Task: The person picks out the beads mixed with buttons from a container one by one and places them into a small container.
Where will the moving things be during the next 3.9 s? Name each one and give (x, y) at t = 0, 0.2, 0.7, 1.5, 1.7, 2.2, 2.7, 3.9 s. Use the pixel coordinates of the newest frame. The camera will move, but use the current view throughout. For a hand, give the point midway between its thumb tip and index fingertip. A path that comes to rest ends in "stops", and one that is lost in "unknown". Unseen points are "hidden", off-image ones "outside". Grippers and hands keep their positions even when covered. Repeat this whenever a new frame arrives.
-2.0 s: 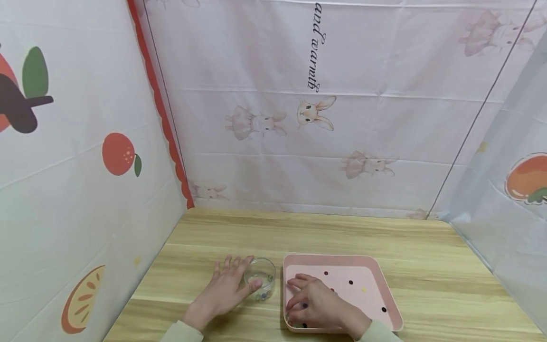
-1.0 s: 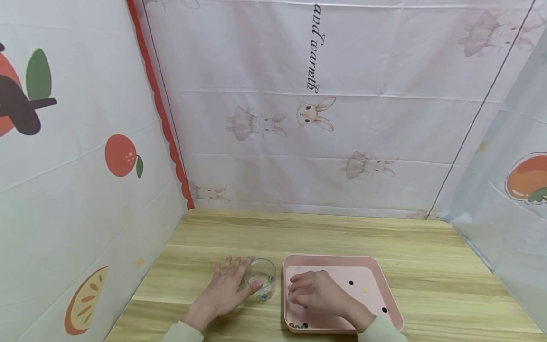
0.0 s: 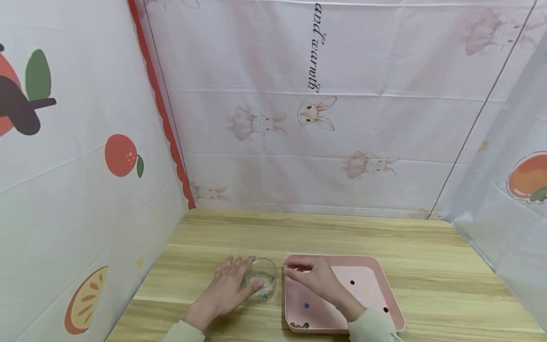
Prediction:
clear glass bead: (285, 268) (280, 265) (273, 265) (268, 270) hidden hidden hidden hidden
right hand: (279, 268) (275, 266) (268, 264) (263, 269) (263, 268) (279, 269) (283, 284) (285, 309)

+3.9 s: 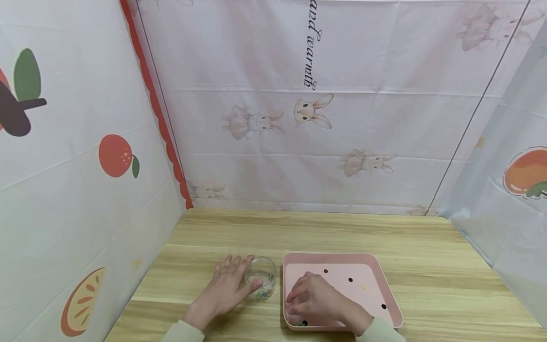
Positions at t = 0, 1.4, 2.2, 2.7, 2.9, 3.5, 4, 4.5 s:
glass bead with red core: hidden hidden hidden (291, 300) (292, 283) (290, 262) (280, 257) (272, 260)
right hand: (283, 308) (286, 318) (287, 321) (287, 299) (288, 284) (285, 263) (275, 260) (268, 263)

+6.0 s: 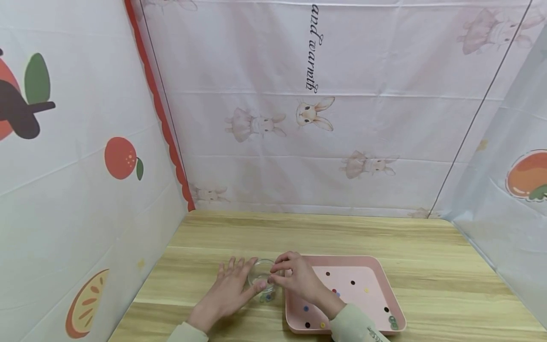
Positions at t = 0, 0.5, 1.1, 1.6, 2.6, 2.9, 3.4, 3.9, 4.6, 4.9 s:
glass bead with red core: (269, 280) (264, 279) (257, 278) stops
right hand: (265, 276) (269, 274) (296, 295) (311, 319) (305, 326) (313, 322) unknown

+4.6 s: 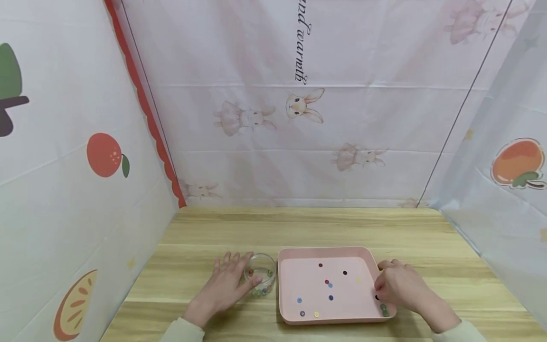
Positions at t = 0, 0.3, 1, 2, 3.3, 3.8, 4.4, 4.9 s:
greenish glass bead: (383, 307) (383, 307) (382, 310) (352, 263) (307, 253) (293, 252) (274, 260) (267, 267)
right hand: (373, 293) (374, 298) (381, 307) (349, 264) (304, 255) (290, 253) (270, 260) (263, 268)

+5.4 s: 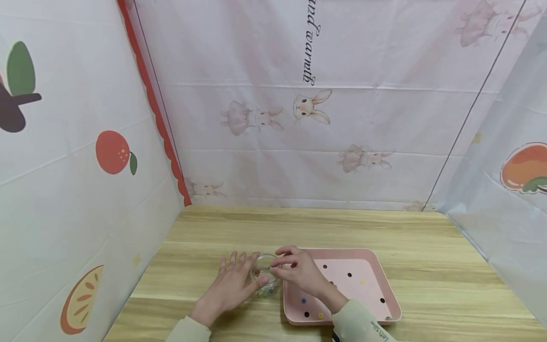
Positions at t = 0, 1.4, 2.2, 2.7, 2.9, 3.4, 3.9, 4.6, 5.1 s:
greenish glass bead: (388, 317) (388, 317) (388, 317) hidden hidden hidden (386, 306) (350, 271) (338, 262)
right hand: (267, 269) (326, 258) (360, 293) (377, 304) (384, 309) (388, 309) (386, 303) (346, 273) (334, 265)

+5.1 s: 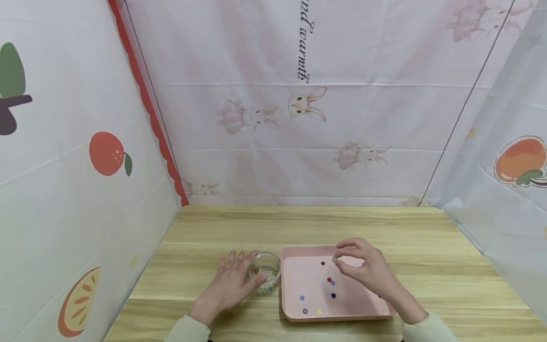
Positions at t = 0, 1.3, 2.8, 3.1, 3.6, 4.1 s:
greenish glass bead: (334, 259) (304, 250) (274, 257) (270, 260) (269, 262) hidden
right hand: (331, 262) (300, 253) (270, 257) (265, 261) (264, 263) unknown

